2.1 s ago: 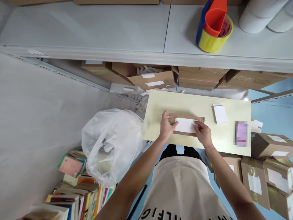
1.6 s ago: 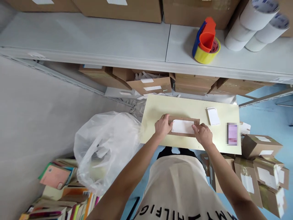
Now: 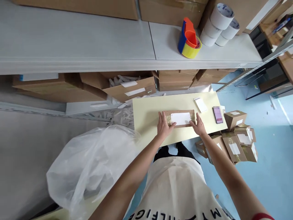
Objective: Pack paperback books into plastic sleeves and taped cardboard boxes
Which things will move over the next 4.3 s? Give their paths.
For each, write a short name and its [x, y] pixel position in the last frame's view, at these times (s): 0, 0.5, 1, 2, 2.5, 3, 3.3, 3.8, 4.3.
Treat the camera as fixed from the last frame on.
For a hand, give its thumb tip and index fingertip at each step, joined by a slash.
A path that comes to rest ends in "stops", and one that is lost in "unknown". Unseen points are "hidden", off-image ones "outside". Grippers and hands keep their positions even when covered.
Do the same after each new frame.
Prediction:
small taped cardboard box: [180, 119] [182, 119] [254, 142] [266, 146] hidden hidden hidden hidden hidden
left hand: [174, 122]/[164, 111] [175, 117]/[169, 113] [249, 135]/[239, 127] [236, 131]/[231, 127] [175, 161]/[170, 155] outside outside unknown
right hand: [191, 121]/[197, 112] [194, 120]/[197, 116] [258, 150]/[259, 147] [250, 138]/[247, 134] [198, 152]/[193, 146] outside/[131, 216] outside unknown

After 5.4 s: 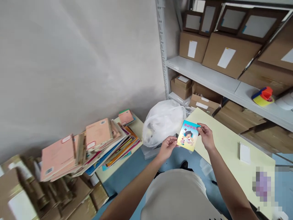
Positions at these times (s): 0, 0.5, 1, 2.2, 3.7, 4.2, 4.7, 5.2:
blue and yellow cartoon paperback: [189, 135] [213, 130] [211, 123] [207, 115] [220, 125] [208, 125] [194, 123] [195, 118]
left hand: [178, 140]/[177, 140] [208, 133]/[204, 135] [207, 124]/[202, 126] [199, 117]/[199, 118] [215, 122]/[213, 124] [205, 125]/[202, 125] [191, 123]/[191, 123] [192, 118]/[192, 118]
right hand: [198, 126]/[196, 125] [223, 124]/[219, 123] [220, 120]/[217, 120] [217, 111]/[216, 113] [229, 125]/[228, 121] [213, 130]/[212, 130] [196, 127]/[196, 127] [196, 124]/[197, 122]

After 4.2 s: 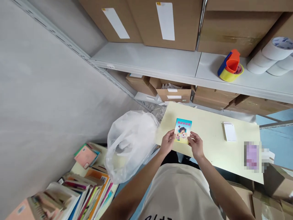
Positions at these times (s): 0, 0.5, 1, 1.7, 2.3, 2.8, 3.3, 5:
blue and yellow cartoon paperback: [183, 131] [174, 123] [174, 117] stops
orange and blue tape dispenser: [231, 67] [231, 67] [231, 67] [231, 67] [231, 67] [232, 72] [211, 135] [219, 136]
left hand: [178, 134]/[177, 131] [169, 126]/[170, 125] [169, 119]/[170, 117] [169, 118]/[168, 118] [200, 85]/[199, 85] [230, 78]/[224, 71] [211, 141]/[207, 135] [187, 151]/[186, 145]
right hand: [189, 137]/[190, 133] [177, 128]/[178, 126] [175, 124]/[177, 120] [178, 127]/[182, 121] [231, 91]/[239, 86] [240, 81]/[241, 75] [218, 143]/[218, 139] [214, 143]/[217, 136]

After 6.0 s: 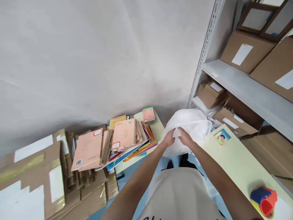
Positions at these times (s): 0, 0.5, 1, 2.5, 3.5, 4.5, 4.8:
blue and yellow cartoon paperback: [223, 137] [223, 137] [223, 137] [223, 137] [223, 137] [224, 137] [233, 150]
translucent white wrapping sheet: hidden [186, 121] [187, 122] [224, 169] [219, 162] [223, 161] [223, 161]
left hand: [174, 139]/[176, 129] [178, 130]/[178, 123] [180, 116]/[178, 110] [202, 149]/[204, 139] [208, 160]/[209, 142] [218, 136]/[219, 135] [227, 149]/[227, 147]
right hand: [179, 138]/[175, 130] [180, 128]/[179, 129] [201, 118]/[203, 115] [240, 196]/[239, 197] [222, 183]/[234, 176] [225, 140]/[226, 139] [236, 158]/[236, 158]

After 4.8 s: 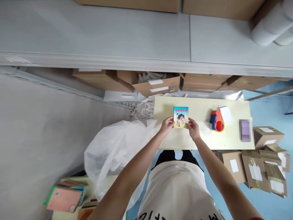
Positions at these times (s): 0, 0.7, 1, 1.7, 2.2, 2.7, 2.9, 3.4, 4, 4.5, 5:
blue and yellow cartoon paperback: [181, 117] [199, 133] [199, 134] [200, 134] [206, 134] [203, 131] [197, 130] [195, 130] [194, 128] [195, 130] [187, 128]
translucent white wrapping sheet: [179, 133] [179, 133] [179, 133] [183, 132] [187, 133] [182, 132] [179, 131] [180, 130] [185, 131] [188, 131] [185, 131]
left hand: [176, 122]/[176, 118] [196, 140]/[194, 131] [196, 144]/[198, 136] [199, 145]/[200, 137] [207, 140]/[208, 140] [206, 137]/[207, 135] [193, 133]/[194, 131] [189, 138]/[190, 131] [190, 132]/[189, 129] [193, 135]/[190, 131] unknown
right hand: [187, 124]/[188, 120] [204, 139]/[204, 135] [207, 140]/[213, 131] [204, 138]/[206, 135] [215, 136]/[208, 136] [202, 139]/[203, 135] [193, 142]/[193, 134] [199, 138]/[201, 133] [194, 137]/[195, 132] [196, 137]/[197, 132] [189, 139]/[190, 133]

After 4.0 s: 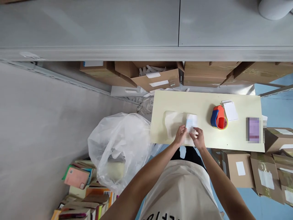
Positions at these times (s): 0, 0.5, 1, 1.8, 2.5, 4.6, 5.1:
blue and yellow cartoon paperback: [191, 124] [192, 126] [184, 123] [172, 121] [162, 103] hidden hidden
translucent white wrapping sheet: [181, 126] [184, 126] [182, 126] [173, 124] [163, 105] hidden hidden
right hand: [190, 133]/[193, 128] [193, 133]/[195, 128] [185, 135]/[187, 129] [172, 133]/[174, 127] [164, 117]/[167, 110] outside outside

